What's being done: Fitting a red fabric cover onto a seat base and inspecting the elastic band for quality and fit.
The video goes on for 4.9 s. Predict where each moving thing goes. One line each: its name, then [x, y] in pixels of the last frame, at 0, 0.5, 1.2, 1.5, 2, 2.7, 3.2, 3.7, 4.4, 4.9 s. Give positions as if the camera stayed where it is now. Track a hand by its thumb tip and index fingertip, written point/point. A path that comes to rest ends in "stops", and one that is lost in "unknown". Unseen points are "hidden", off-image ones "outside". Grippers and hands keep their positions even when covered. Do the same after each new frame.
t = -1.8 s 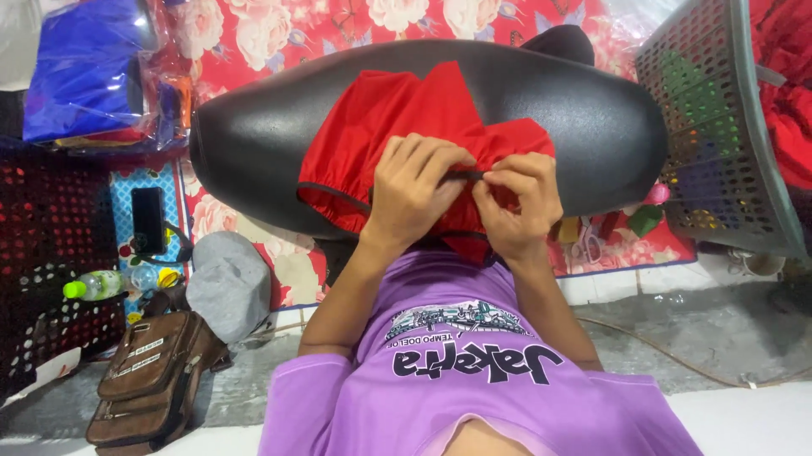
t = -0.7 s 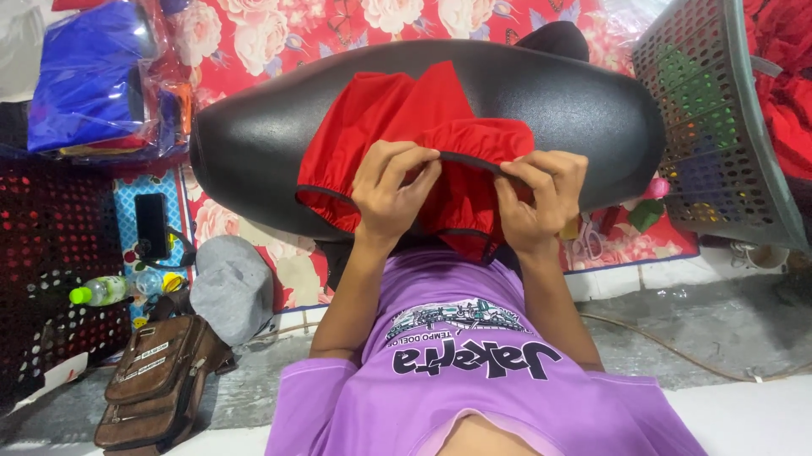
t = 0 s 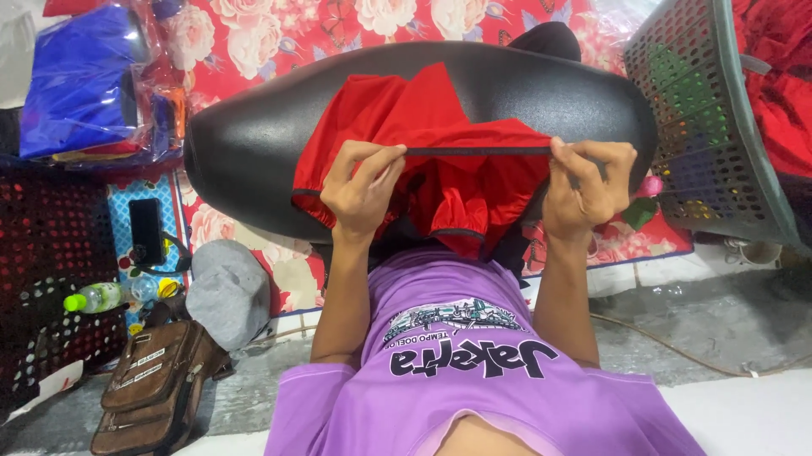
red fabric seat cover with black elastic trim: [421, 147] [409, 156] [416, 154] [419, 148] [419, 153] [432, 151] [428, 156] [416, 150] [414, 146] [452, 142]
left hand: [397, 138]/[404, 146] [424, 176]/[423, 174] [396, 148]/[405, 158] [448, 178]/[437, 157] [435, 137]/[436, 152] [401, 133]/[407, 136] [383, 138]/[388, 143] [406, 139]/[416, 149] [484, 152]/[494, 159] [396, 137]/[404, 155]
right hand: [555, 133]/[551, 142] [521, 166]/[518, 169] [524, 151]/[537, 150] [524, 133]/[538, 150] [524, 135]/[522, 151] [563, 127]/[565, 130] [536, 139]/[532, 147] [510, 141]/[515, 147] [520, 162]/[518, 177] [648, 146]/[625, 151]

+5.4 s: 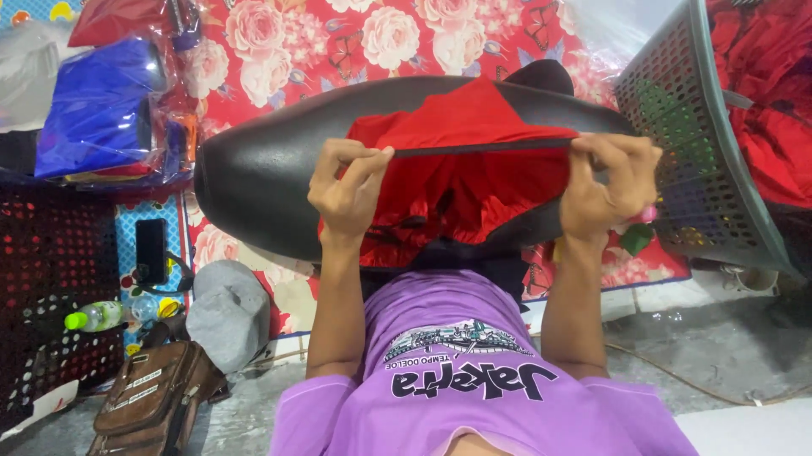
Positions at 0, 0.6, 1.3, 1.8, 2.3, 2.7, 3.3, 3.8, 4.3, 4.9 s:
red fabric seat cover with black elastic trim: [447, 171] [432, 173] [438, 169] [446, 160] [445, 161] [465, 166] [438, 180] [444, 183] [449, 170] [500, 160]
left hand: [384, 138]/[386, 151] [422, 169]/[421, 177] [386, 166]/[405, 177] [475, 202]/[474, 190] [424, 155]/[426, 165] [378, 156]/[382, 172] [411, 231]/[411, 231] [398, 169]/[398, 185] [473, 192]/[476, 200] [387, 169]/[395, 182]
right hand: [583, 122]/[579, 140] [502, 176]/[499, 189] [557, 165]/[541, 193] [559, 171]/[543, 202] [533, 170]/[524, 185] [601, 152]/[592, 167] [513, 205]/[513, 225] [515, 175]/[522, 180] [508, 188]/[509, 198] [583, 154]/[581, 161]

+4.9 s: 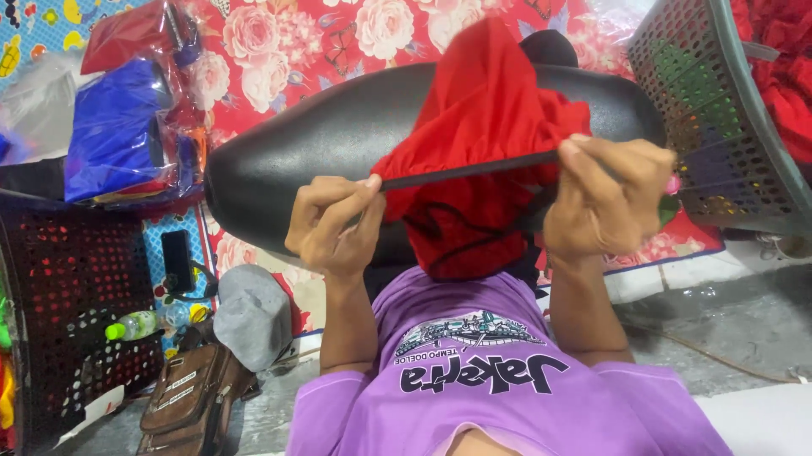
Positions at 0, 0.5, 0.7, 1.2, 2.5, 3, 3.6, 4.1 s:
red fabric seat cover with black elastic trim: [480, 152] [471, 164] [472, 166] [463, 169] [457, 166] [430, 167] [446, 164] [434, 169]
left hand: [369, 170]/[374, 185] [346, 159]/[354, 163] [368, 166]/[373, 169] [384, 166]/[392, 178] [432, 165]/[430, 168] [377, 155]/[372, 160] [350, 161]/[351, 171] [370, 160]/[376, 155]
right hand: [568, 138]/[564, 146] [584, 129]/[582, 130] [570, 132]/[567, 134] [538, 154]/[532, 173] [485, 181]/[497, 180] [455, 189]/[457, 173] [579, 135]/[567, 146] [470, 170]/[463, 157]

